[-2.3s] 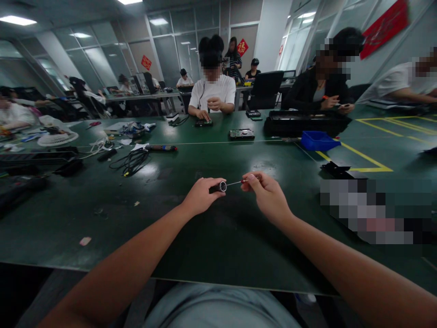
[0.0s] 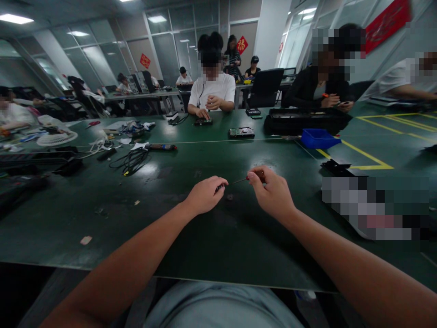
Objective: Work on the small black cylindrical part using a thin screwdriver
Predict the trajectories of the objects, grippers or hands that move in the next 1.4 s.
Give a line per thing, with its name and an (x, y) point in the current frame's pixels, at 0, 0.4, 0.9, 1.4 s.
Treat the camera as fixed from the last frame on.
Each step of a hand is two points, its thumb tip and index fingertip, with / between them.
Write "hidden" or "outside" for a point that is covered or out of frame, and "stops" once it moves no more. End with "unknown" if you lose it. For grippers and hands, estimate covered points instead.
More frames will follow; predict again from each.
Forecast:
small black cylindrical part with silver rim: (220, 188) (227, 197) (227, 196) (217, 185)
left hand: (224, 188)/(228, 185) (233, 201)/(233, 195) (232, 200)/(233, 195) (225, 184)/(227, 185)

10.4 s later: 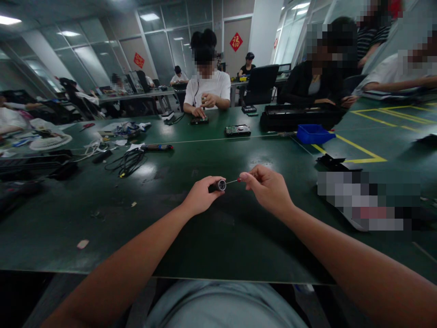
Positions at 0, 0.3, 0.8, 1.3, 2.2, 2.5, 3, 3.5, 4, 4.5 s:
small black cylindrical part with silver rim: (218, 186) (218, 186) (218, 184) (218, 184) (220, 187) (219, 187) (219, 190) (219, 188) (215, 181) (224, 198)
left hand: (222, 192)/(226, 180) (223, 192)/(226, 181) (222, 191)/(226, 179) (223, 191)/(226, 179) (223, 193)/(229, 180) (223, 193)/(228, 181) (222, 195)/(228, 185) (221, 193)/(226, 183) (220, 187)/(221, 174) (227, 202)/(231, 196)
right hand: (240, 173)/(247, 183) (239, 175)/(244, 181) (244, 175)/(239, 178) (245, 173)/(239, 177) (252, 162)/(251, 169) (252, 164)/(248, 170) (242, 176)/(240, 176) (245, 173)/(243, 175) stops

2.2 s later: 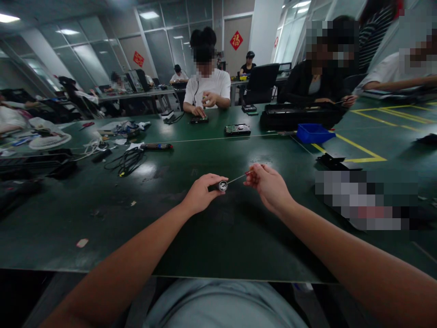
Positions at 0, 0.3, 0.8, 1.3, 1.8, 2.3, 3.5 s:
small black cylindrical part with silver rim: (219, 187) (218, 187) (219, 190) (218, 187) (214, 181) (223, 198) (192, 168)
left hand: (223, 192)/(228, 180) (223, 192)/(227, 180) (221, 195)/(228, 184) (221, 192)/(226, 182) (220, 186)/(220, 173) (226, 201)/(231, 195) (199, 170)/(199, 168)
right hand: (252, 162)/(250, 169) (251, 164)/(248, 169) (241, 175)/(240, 176) stops

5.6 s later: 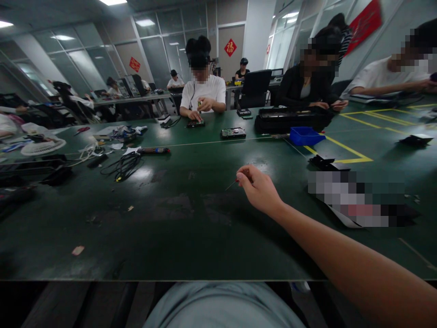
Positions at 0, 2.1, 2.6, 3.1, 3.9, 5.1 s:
small black cylindrical part with silver rim: hidden hidden hidden (61, 177) (216, 189) (215, 186)
right hand: (238, 174)/(237, 176) (237, 176)/(236, 179) (236, 176)/(235, 179) (237, 176)/(236, 178) (235, 177)/(237, 182) (234, 180)/(242, 185)

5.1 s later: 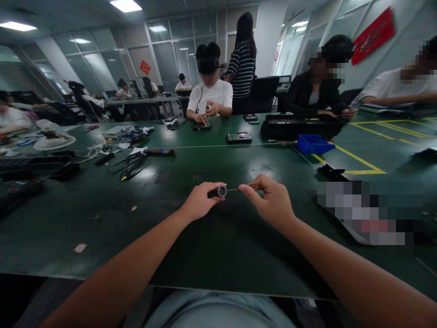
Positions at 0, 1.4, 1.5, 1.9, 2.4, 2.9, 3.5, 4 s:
right hand: (241, 186)/(249, 193) (246, 185)/(244, 179) (245, 184)/(244, 180) (252, 172)/(249, 179) (250, 175)/(248, 178) (243, 184)/(244, 184) (243, 186)/(242, 187) (244, 186)/(242, 187)

